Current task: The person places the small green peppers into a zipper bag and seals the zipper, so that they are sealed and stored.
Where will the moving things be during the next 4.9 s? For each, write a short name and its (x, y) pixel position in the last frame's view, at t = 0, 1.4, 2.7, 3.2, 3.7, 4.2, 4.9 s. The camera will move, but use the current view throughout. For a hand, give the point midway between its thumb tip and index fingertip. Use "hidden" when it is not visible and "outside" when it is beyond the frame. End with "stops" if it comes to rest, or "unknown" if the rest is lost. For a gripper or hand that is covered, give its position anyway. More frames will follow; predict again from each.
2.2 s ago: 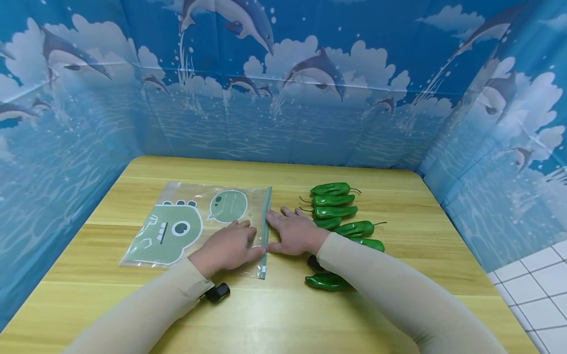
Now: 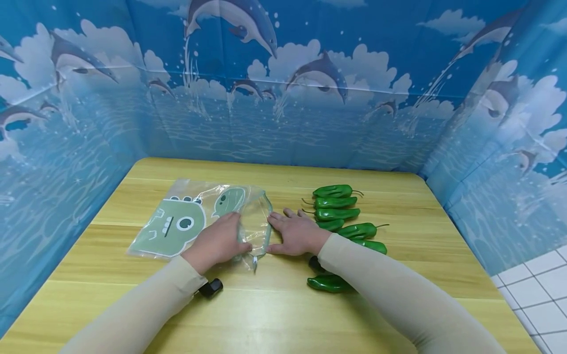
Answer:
long green pepper: (334, 284) (334, 284) (334, 284) (334, 284) (334, 284) (334, 284) (330, 268)

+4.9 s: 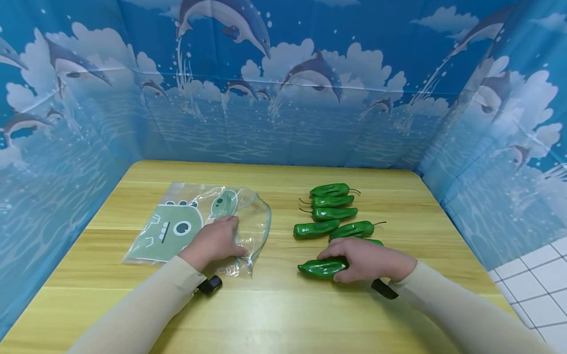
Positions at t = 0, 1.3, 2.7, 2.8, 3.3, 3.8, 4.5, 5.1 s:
long green pepper: (328, 267) (275, 226) (249, 236) (249, 236) (249, 233) (246, 238) (242, 241) (238, 240)
right hand: (334, 269) (286, 226) (264, 232) (263, 232) (264, 230) (260, 233) (259, 239) (262, 238)

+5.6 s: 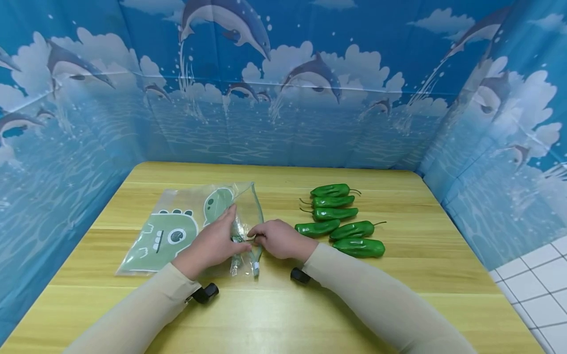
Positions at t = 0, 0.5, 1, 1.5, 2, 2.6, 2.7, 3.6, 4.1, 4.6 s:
blunt green pepper: (316, 228) (316, 228) (316, 228) (316, 228) (316, 228) (313, 227) (313, 227) (314, 228) (311, 229) (287, 219)
right hand: (261, 239) (259, 242) (269, 230) (304, 212) (322, 220) (320, 228) (320, 228) (320, 229) (319, 227) (296, 223)

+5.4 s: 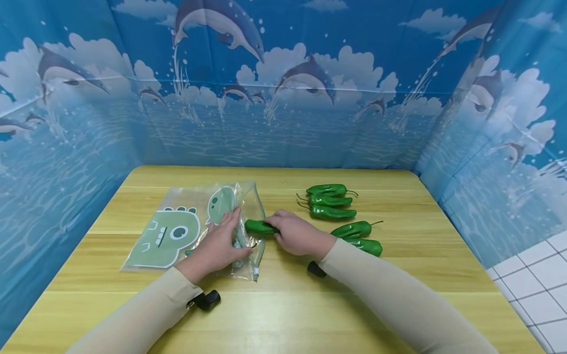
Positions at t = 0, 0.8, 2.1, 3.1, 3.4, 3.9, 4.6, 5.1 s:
blunt green pepper: (264, 228) (254, 235) (251, 237) (248, 236) (245, 238) (239, 239) hidden hidden
right hand: (277, 227) (267, 234) (263, 235) (262, 236) (258, 237) (257, 238) (267, 226) (297, 209)

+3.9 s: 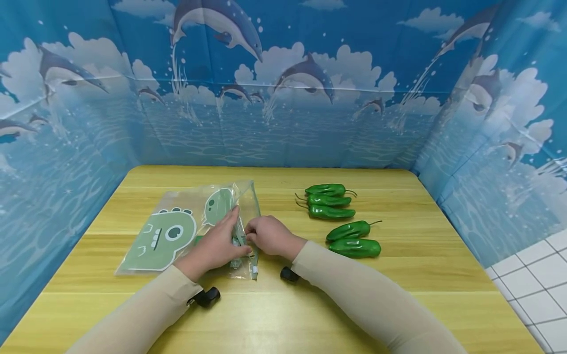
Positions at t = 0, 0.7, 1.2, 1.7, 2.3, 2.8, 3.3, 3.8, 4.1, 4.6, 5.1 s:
green pepper with thin stem: (330, 211) (330, 211) (330, 211) (330, 211) (323, 209) (323, 209) (323, 209) (326, 210) (327, 210) (322, 206) (279, 211)
right hand: (255, 237) (266, 225) (296, 209) (330, 207) (337, 213) unknown

